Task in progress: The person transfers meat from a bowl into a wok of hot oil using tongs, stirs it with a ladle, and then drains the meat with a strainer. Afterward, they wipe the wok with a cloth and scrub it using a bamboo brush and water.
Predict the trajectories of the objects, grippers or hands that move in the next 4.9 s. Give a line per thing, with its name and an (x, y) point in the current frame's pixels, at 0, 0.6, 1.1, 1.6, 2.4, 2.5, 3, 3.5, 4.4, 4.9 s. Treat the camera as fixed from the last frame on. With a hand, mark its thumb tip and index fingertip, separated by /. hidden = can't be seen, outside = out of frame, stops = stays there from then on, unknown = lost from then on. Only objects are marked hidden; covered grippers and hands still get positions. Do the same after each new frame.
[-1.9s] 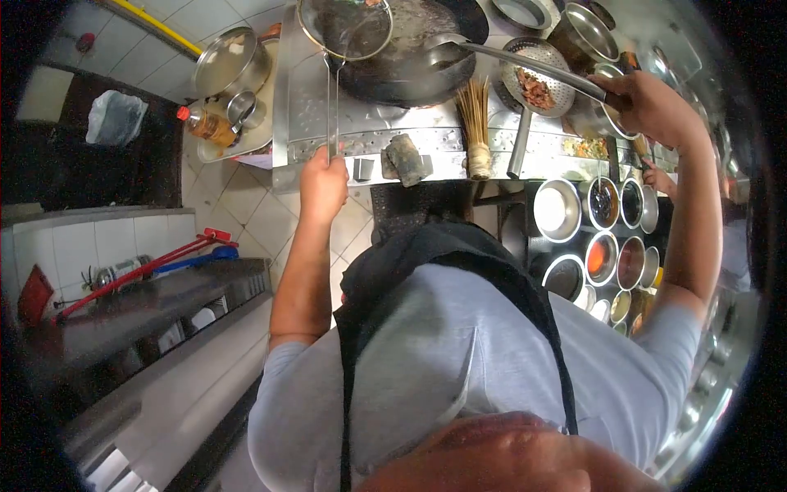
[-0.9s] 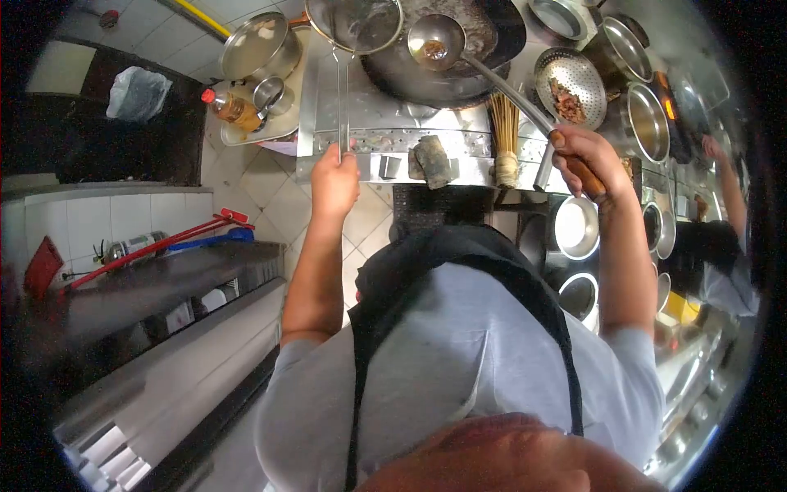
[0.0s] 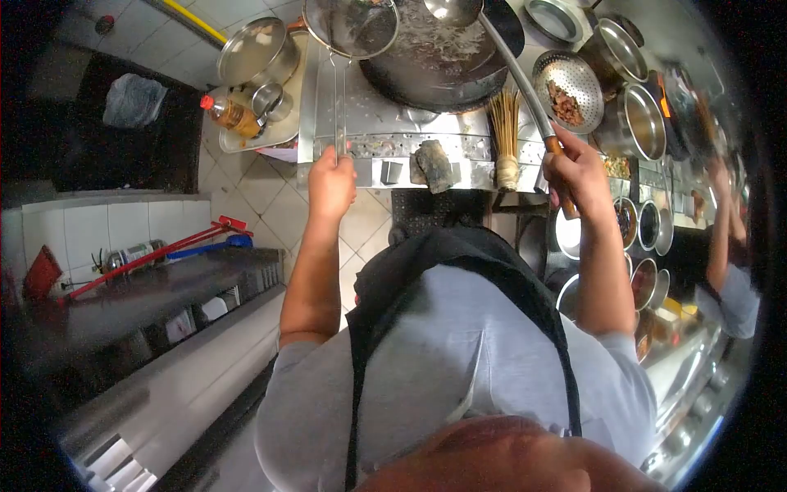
long steel ladle with wooden handle: (514, 69) (593, 89) (634, 134) (683, 133) (536, 64) (507, 44) (492, 34) (340, 67) (318, 53) (370, 21)
wire mesh strainer: (349, 39) (496, 30) (575, 52) (653, 72) (622, 43) stops
left hand: (346, 154)/(351, 146) (430, 138)/(432, 128) (498, 131)/(498, 124) (628, 101)/(628, 105) (401, 160)/(389, 160) (441, 162)/(416, 165) (472, 113)/(480, 123) (361, 138)/(351, 141) (333, 131)/(325, 134) (401, 108)/(392, 109)
right hand: (549, 154)/(545, 124) (597, 177)/(606, 144) (620, 215)/(630, 191) (656, 192)/(667, 173) (557, 135)/(560, 102) (528, 113)/(531, 80) (504, 105)/(511, 77) (481, 207)/(478, 206) (516, 193)/(507, 185) (474, 218)/(471, 220)

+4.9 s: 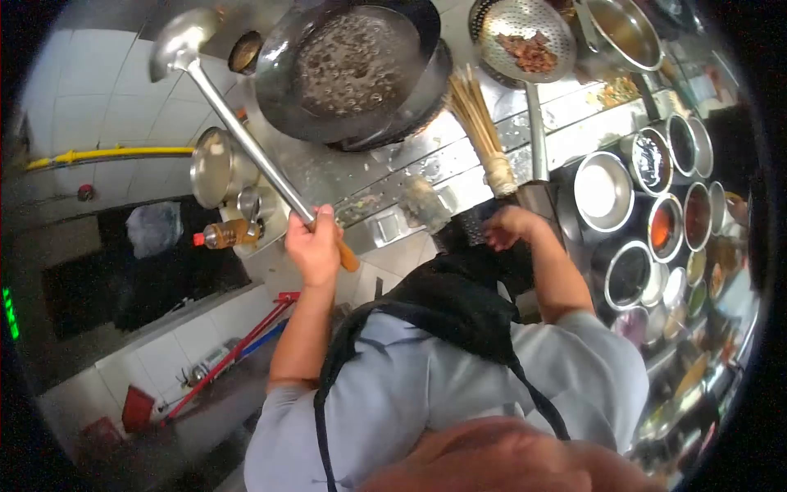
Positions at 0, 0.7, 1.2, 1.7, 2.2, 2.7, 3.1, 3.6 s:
long steel ladle with wooden handle: (243, 138) (480, 93) (449, 73) outside outside outside outside hidden
grey cloth: (425, 204) (427, 188) (374, 187) (367, 154) (345, 153) (361, 138) (366, 143) (358, 176)
left hand: (328, 201)/(320, 206) (432, 203)/(408, 190) (370, 209)/(355, 190) (343, 159)/(349, 148) (311, 156)/(332, 139) (321, 126)/(341, 121) (350, 122)/(359, 123) (341, 181)/(334, 178)
right hand: (488, 231)/(488, 231) (491, 198)/(493, 183) (480, 175)/(483, 162) outside outside outside outside outside

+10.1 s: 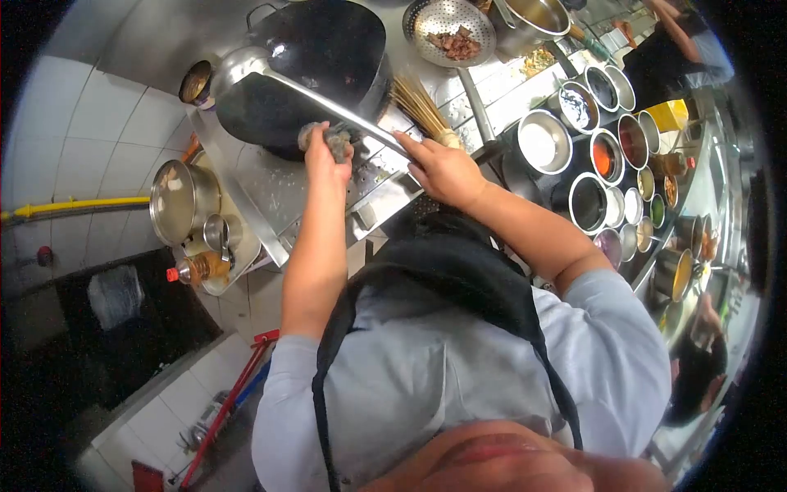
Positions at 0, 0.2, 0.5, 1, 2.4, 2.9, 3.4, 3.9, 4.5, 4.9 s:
long steel ladle with wooden handle: (322, 102) (307, 142) (323, 192) (336, 186) stops
grey cloth: (330, 141) (333, 183) (339, 235) (333, 248) (547, 255) (561, 267) (566, 270) (560, 261) (402, 272) (348, 284)
perforated steel skimmer: (451, 36) (451, 36) (451, 36) (452, 36) (681, 338) (649, 388) (623, 437) (656, 406) (505, 110) (455, 29)
browned meat pieces: (455, 44) (455, 44) (455, 44) (455, 44) (679, 339) (645, 394) (626, 429) hidden hidden hidden
left hand: (325, 117)/(328, 122) (336, 180)/(332, 168) (343, 226)/(347, 228) (346, 249)/(341, 249) (547, 272)/(539, 256) (556, 278)/(553, 261) (558, 283)/(556, 266) (551, 281)/(553, 265) (415, 286)/(399, 266) (357, 289)/(345, 282)
right hand: (418, 164)/(402, 128) (419, 194)/(398, 166) (400, 210)/(378, 193) (482, 121)/(489, 116) (620, 394)/(620, 387) (580, 430)/(580, 425) (568, 441)/(572, 447) (572, 437)/(580, 431) (562, 227)/(555, 216) (488, 102)/(490, 105)

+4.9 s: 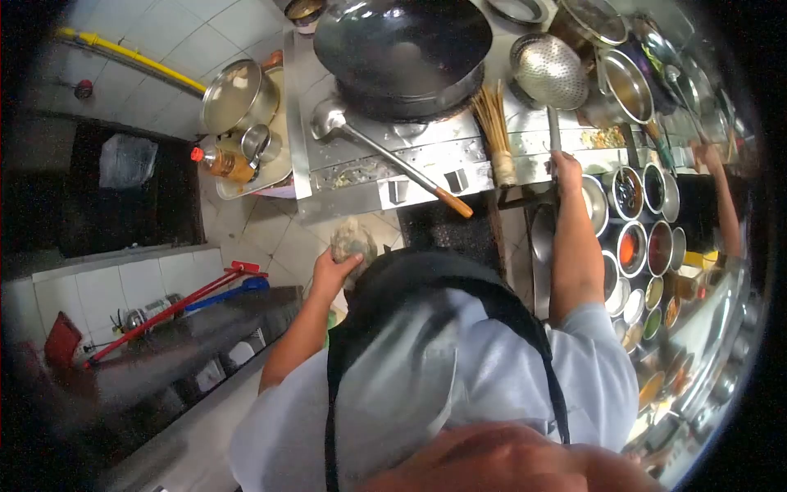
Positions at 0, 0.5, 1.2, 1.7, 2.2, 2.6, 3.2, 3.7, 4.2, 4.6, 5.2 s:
long steel ladle with wooden handle: (381, 153) (370, 146) outside outside outside outside (537, 16) (521, 8) (522, 67) (397, 148) (380, 138)
grey cloth: (353, 245) (339, 209) (423, 112) (424, 110) (424, 110) (424, 109) (413, 103) (418, 108) (416, 107) (389, 198) (343, 223)
left hand: (360, 253)/(350, 243) (341, 217)/(340, 211) (409, 93)/(421, 98) (412, 91)/(420, 94) (410, 91)/(417, 94) (409, 89)/(416, 94) (411, 85)/(420, 88) (416, 91)/(424, 103) (409, 85)/(418, 92) (394, 204)/(390, 201) (349, 228)/(342, 224)
right hand: (551, 150)/(551, 153) (437, 193)/(439, 185) outside (559, 24)/(564, 14) (549, 26)/(548, 19) (538, 36)/(543, 28) (552, 10)/(554, 13) (604, 72)/(581, 66) (569, 169)/(570, 138) (492, 196)/(475, 165) (508, 198)/(500, 203)

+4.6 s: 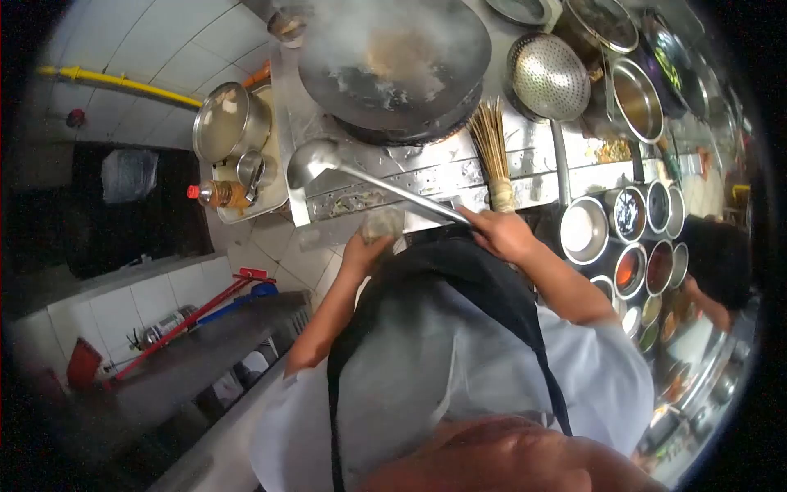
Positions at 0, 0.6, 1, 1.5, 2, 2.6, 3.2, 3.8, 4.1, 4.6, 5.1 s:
long steel ladle with wooden handle: (384, 186) (367, 169) (367, 169) (367, 169) (367, 169) (355, 165) (510, 28) (538, 21) (550, 18) (560, 79) (515, 100)
grey cloth: (381, 226) (336, 257) (323, 262) (330, 259) (339, 252) (352, 254) (415, 144) (412, 149) (416, 138) (409, 142) (399, 167)
left hand: (386, 234)/(383, 228) (343, 263)/(336, 256) (331, 269)/(322, 260) (337, 269)/(328, 257) (345, 265)/(332, 247) (352, 269)/(345, 253) (398, 123)/(415, 121) (399, 126)/(411, 126) (409, 120)/(411, 117) (402, 118)/(411, 122) (395, 148)/(403, 148)
right hand: (482, 233)/(464, 203) (505, 213)/(496, 217) (525, 188)/(518, 185) (524, 189)/(517, 186) (495, 213)/(490, 212) (420, 207)/(417, 198) (536, 120)/(536, 104) (542, 33)/(544, 36) (574, 33)/(574, 37) (623, 153)/(607, 141) (574, 209)/(573, 169)

